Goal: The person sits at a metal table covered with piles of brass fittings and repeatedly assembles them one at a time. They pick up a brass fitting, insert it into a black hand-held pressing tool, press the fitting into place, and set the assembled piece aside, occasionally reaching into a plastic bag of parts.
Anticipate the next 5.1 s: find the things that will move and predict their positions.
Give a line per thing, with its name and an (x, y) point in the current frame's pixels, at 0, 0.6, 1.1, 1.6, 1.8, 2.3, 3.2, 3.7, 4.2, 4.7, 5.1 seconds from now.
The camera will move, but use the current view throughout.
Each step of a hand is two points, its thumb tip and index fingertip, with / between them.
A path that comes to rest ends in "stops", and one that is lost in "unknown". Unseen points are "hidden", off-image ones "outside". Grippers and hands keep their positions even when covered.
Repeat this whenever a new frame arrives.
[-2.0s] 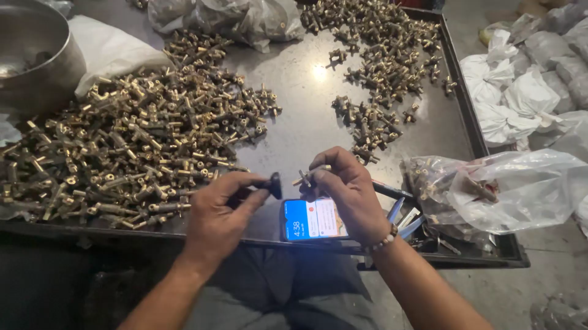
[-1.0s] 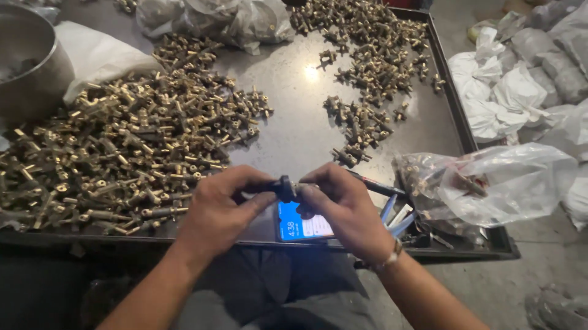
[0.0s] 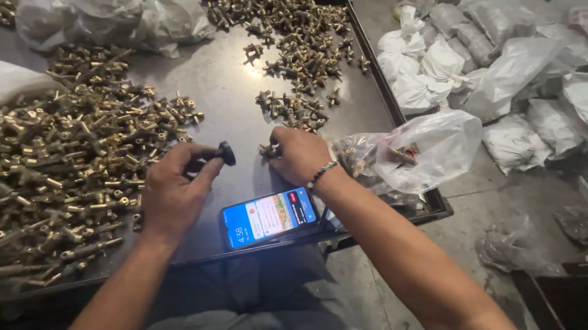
black knob-shaped hand tool: (223, 153) (206, 135) (216, 144) (221, 153) (221, 154) (225, 152) (227, 157) (230, 162) (212, 140) (223, 150) (203, 132)
brass fitting: (269, 150) (229, 135) (238, 144) (240, 150) (245, 153) (239, 150) (242, 156) (236, 159) hidden hidden hidden
brass fitting: hidden hidden hidden hidden hidden hidden hidden hidden hidden (266, 92) (238, 128)
left hand: (217, 162)/(213, 153) (200, 145)/(195, 134) (210, 153)/(208, 142) (216, 163)/(213, 149) (215, 162)/(213, 150) (217, 164)/(216, 150) (222, 168)/(219, 159) (218, 163)/(225, 159) (210, 149)/(205, 144) (220, 156)/(217, 142) (200, 141)/(192, 131)
right hand: (275, 157)/(282, 147) (239, 142)/(231, 135) (248, 138)/(245, 152) (246, 144)/(244, 156) (250, 141)/(250, 162) (245, 143)/(239, 148) (247, 147)/(247, 160) (235, 162)/(238, 156) (263, 104)/(263, 116) (263, 102)/(273, 93) (248, 132)/(246, 125)

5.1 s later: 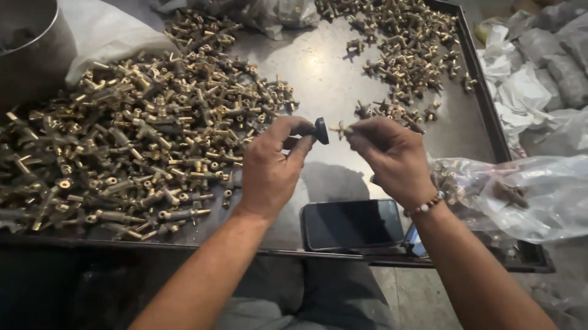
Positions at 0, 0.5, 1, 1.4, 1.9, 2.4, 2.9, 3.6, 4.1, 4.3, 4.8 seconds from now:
black knob-shaped hand tool: (319, 130) (338, 153) (339, 159) (313, 124) (315, 142) (320, 164) (329, 138) (340, 149) (336, 158) (343, 160) (323, 155)
brass fitting: (344, 131) (352, 154) (354, 160) (328, 119) hidden hidden hidden hidden hidden hidden hidden
brass fitting: hidden hidden hidden hidden hidden (351, 126) (352, 140) (349, 150) (349, 160) (351, 161) hidden
left hand: (312, 138)/(308, 126) (329, 162)/(331, 148) (330, 164)/(333, 155) (309, 136)/(303, 126) (313, 150)/(303, 143) (322, 167)/(321, 162) (321, 145)/(322, 134) (331, 153)/(331, 144) (326, 162)/(329, 153) (334, 167)/(332, 155) (318, 162)/(311, 152)
right hand: (354, 138)/(353, 130) (359, 160)/(356, 148) (362, 165)/(358, 161) (340, 111)/(335, 114) (356, 96)/(363, 78) (354, 131)/(362, 121) (360, 145)/(358, 140) (362, 147)/(353, 151) (356, 158)/(353, 158) (362, 154)/(352, 169) (382, 114)/(393, 103)

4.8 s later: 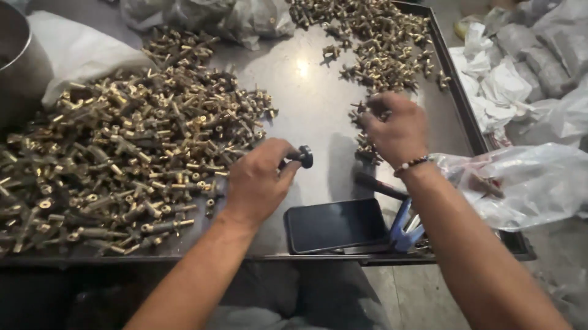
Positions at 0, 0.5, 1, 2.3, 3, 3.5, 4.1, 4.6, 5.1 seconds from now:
black knob-shaped hand tool: (303, 157) (306, 159) (316, 156) (311, 150) (316, 171) (326, 173) (304, 155) (310, 161) (315, 159)
brass fitting: hidden (351, 142) (336, 154) (332, 151) (329, 172) (337, 172) hidden hidden hidden
brass fitting: hidden hidden hidden hidden hidden hidden (366, 165) (363, 158) (333, 162)
left hand: (299, 164)/(292, 154) (301, 167)/(295, 156) (310, 164)/(308, 151) (303, 157)/(301, 148) (305, 172)/(309, 163) (316, 180)/(316, 169) (298, 162)/(292, 154) (304, 168)/(299, 156) (306, 167)/(306, 155)
right hand: (360, 111)/(369, 99) (347, 145)/(354, 131) (339, 160)/(345, 153) (344, 152)/(347, 143) (334, 180)/(334, 169) (343, 170)/(339, 171) (376, 109)/(379, 97) (357, 163)/(366, 153) (342, 163)/(339, 159)

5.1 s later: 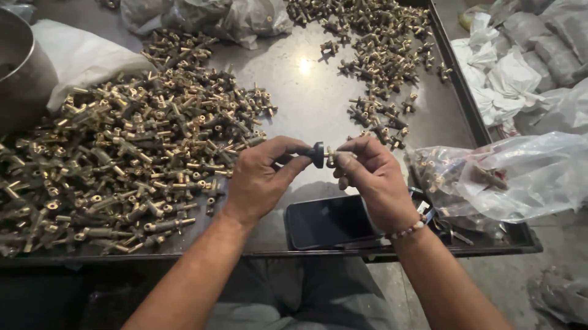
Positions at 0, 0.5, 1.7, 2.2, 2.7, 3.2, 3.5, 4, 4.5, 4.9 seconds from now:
black knob-shaped hand tool: (316, 154) (317, 167) (308, 147) (302, 148) (311, 155) (318, 161) (300, 146) (307, 159) (313, 153) (319, 157)
brass fitting: (360, 141) (360, 141) (336, 143) (325, 146) (326, 154) (330, 161) (354, 130) hidden hidden hidden
brass fitting: hidden hidden hidden hidden hidden hidden hidden (360, 114) (336, 158) (333, 157)
left hand: (308, 162)/(307, 150) (306, 169)/(312, 162) (302, 155)/(298, 143) (298, 153)/(295, 143) (303, 162)/(302, 150) (310, 167)/(310, 156) (296, 154)/(289, 145) (302, 167)/(297, 158) (307, 161)/(304, 148) (310, 165)/(309, 152)
right hand: (344, 158)/(341, 153) (332, 180)/(333, 170) (342, 148)/(343, 137) (342, 141)/(333, 149) (334, 147)/(328, 156) (335, 153)/(333, 161) (359, 124)/(352, 137) (360, 121)/(369, 114) (344, 160)/(339, 153) (338, 156)/(331, 159)

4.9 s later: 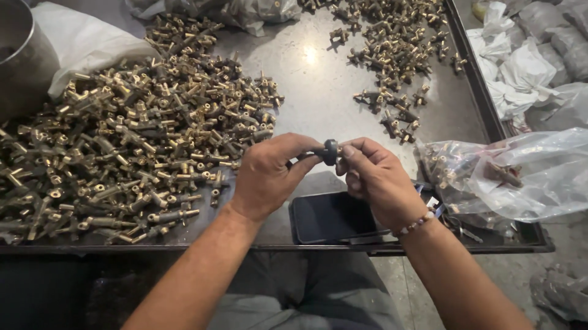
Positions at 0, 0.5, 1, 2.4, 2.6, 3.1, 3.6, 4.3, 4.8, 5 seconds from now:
black knob-shaped hand tool: (329, 152) (325, 160) (314, 145) (332, 155) (333, 159) (333, 155) (327, 163) (300, 135) (308, 146) (314, 152)
brass fitting: (343, 152) (338, 156) (351, 115) hidden hidden hidden hidden hidden hidden hidden
brass fitting: hidden hidden hidden (350, 162) (351, 164) (347, 156) (343, 161) (353, 139) hidden hidden
brass fitting: hidden hidden hidden (405, 134) (405, 134) (405, 134) (405, 134) (405, 134) (406, 124) (397, 122)
left hand: (319, 160)/(319, 146) (315, 162)/(318, 156) (308, 153)/(301, 145) (322, 163)/(324, 150) (325, 167)/(326, 154) (325, 163)/(325, 151) (313, 163)/(318, 157) (297, 141)/(289, 135) (303, 153)/(296, 142) (308, 161)/(303, 148)
right hand: (348, 151)/(340, 154) (341, 158)/(337, 157) (373, 114)/(360, 125) (358, 154)/(347, 156) (356, 156)/(349, 159) (358, 150)/(351, 156) (340, 169)/(339, 162) (355, 131)/(351, 144) (397, 126)/(419, 121) (384, 130)/(395, 125)

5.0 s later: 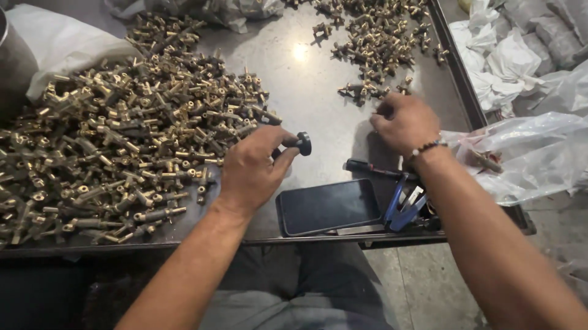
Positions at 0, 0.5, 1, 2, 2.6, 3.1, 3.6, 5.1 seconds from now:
black knob-shaped hand tool: (301, 143) (310, 141) (308, 141) (302, 155) (282, 176) (305, 174) (276, 165) (232, 172)
brass fitting: (383, 112) (330, 134) (332, 138) (345, 162) (339, 178) (325, 175) (318, 171) (295, 139)
left hand: (296, 152)/(291, 139) (305, 149)/(302, 137) (303, 148)/(302, 139) (310, 165)/(311, 149) (283, 177)/(284, 177) (309, 186)/(311, 172) (274, 172)/(279, 167) outside
right hand: (371, 121)/(382, 116) (341, 131)/(339, 132) (341, 139)/(340, 125) (342, 165)/(333, 157) (336, 179)/(331, 171) (326, 171)/(318, 173) (314, 172)/(311, 163) (305, 157)/(306, 135)

